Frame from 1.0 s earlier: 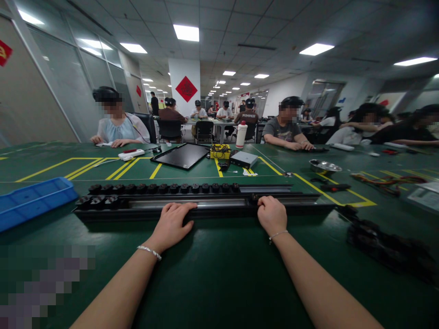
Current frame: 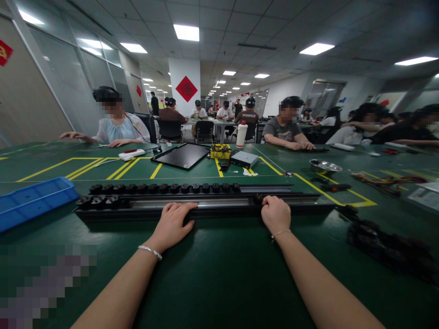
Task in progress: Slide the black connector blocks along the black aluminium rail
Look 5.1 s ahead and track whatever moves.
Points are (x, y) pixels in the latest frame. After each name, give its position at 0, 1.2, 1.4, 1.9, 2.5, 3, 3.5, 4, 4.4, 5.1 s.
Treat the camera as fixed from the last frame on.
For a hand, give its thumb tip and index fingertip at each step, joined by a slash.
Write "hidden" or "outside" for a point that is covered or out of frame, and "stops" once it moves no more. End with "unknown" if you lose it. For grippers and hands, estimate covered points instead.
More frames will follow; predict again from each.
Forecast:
black connector block: (261, 198) (263, 199) (264, 199) (266, 199) (267, 198) (269, 199) (271, 199) stops
right hand: (268, 205)/(263, 207) (272, 204)/(266, 206) (272, 204)/(267, 206) (275, 205)/(269, 206) (276, 202)/(272, 205) (278, 202)/(274, 205) (280, 201)/(275, 204) stops

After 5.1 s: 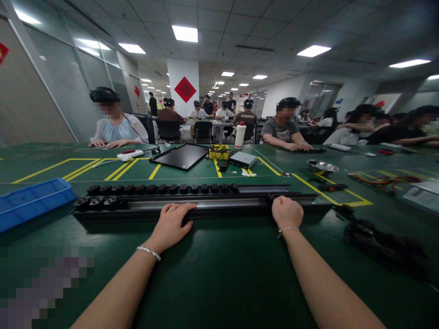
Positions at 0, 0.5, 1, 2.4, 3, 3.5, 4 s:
black connector block: (272, 199) (273, 199) (273, 200) (276, 199) (279, 199) (281, 199) (283, 198)
right hand: (281, 200)/(277, 204) (282, 200)/(278, 203) (283, 200)/(279, 204) (286, 202)/(279, 203) (289, 201)/(284, 201) (292, 201)/(288, 199) (292, 204)/(285, 202)

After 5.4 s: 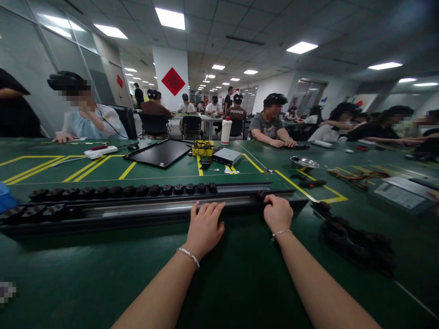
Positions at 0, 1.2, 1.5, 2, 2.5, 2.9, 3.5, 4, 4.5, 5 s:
black connector block: (261, 196) (265, 195) (266, 196) (268, 196) (270, 196) (272, 196) (275, 196) (277, 196) (280, 196) (283, 196)
right hand: (271, 206)/(264, 203) (275, 206)/(267, 202) (276, 206)/(268, 202) (279, 206)/(270, 201) (281, 206)/(273, 201) (283, 206)/(274, 201) (286, 206)/(278, 200) (287, 206)/(281, 200) (289, 207)/(283, 200) (291, 207)/(288, 199)

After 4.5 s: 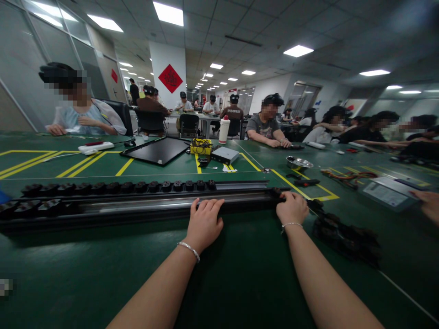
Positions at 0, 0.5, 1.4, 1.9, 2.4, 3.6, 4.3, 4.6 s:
black connector block: (276, 194) (280, 194) (282, 192) (284, 193) (286, 193) (291, 192) (296, 193) (297, 192)
right hand: (285, 204)/(280, 197) (287, 204)/(284, 197) (279, 204)/(272, 195) (279, 205)/(273, 199) (281, 206)/(275, 197) (284, 191)/(289, 188) (288, 191)/(296, 191) (289, 191)/(296, 191)

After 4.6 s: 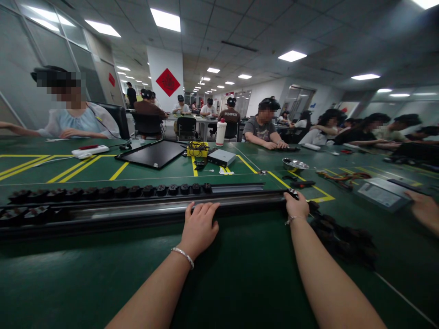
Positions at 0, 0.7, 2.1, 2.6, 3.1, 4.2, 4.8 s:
black connector block: (293, 194) (294, 193) (301, 194) (313, 200) (334, 213) hidden hidden
left hand: (216, 220)/(220, 205) (215, 220)/(220, 205) (215, 220)/(220, 205) (214, 220)/(219, 205) (214, 220)/(219, 205) (213, 218)/(217, 203) (186, 206)/(177, 191)
right hand: (285, 193)/(292, 193) (287, 192)/(293, 192) (294, 193)/(301, 193) (304, 199)/(316, 200) (321, 205)/(340, 206) (238, 193)/(239, 182) (217, 200)/(215, 191)

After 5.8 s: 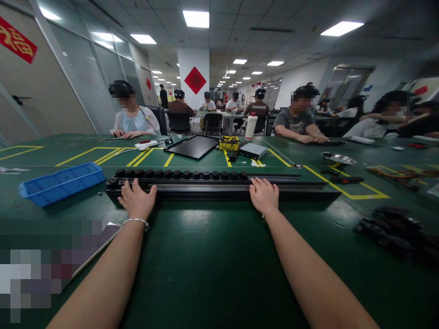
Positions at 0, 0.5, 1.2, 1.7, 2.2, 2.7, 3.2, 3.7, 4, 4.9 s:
black connector block: (133, 186) (133, 186) (134, 184) (140, 184) (141, 184) (144, 184) stops
left hand: (155, 185)/(136, 180) (154, 185)/(138, 180) (154, 185)/(140, 182) (154, 186)/(143, 182) (154, 186)/(145, 182) (154, 184)/(140, 181) (153, 185)/(142, 181) (153, 185)/(144, 181) stops

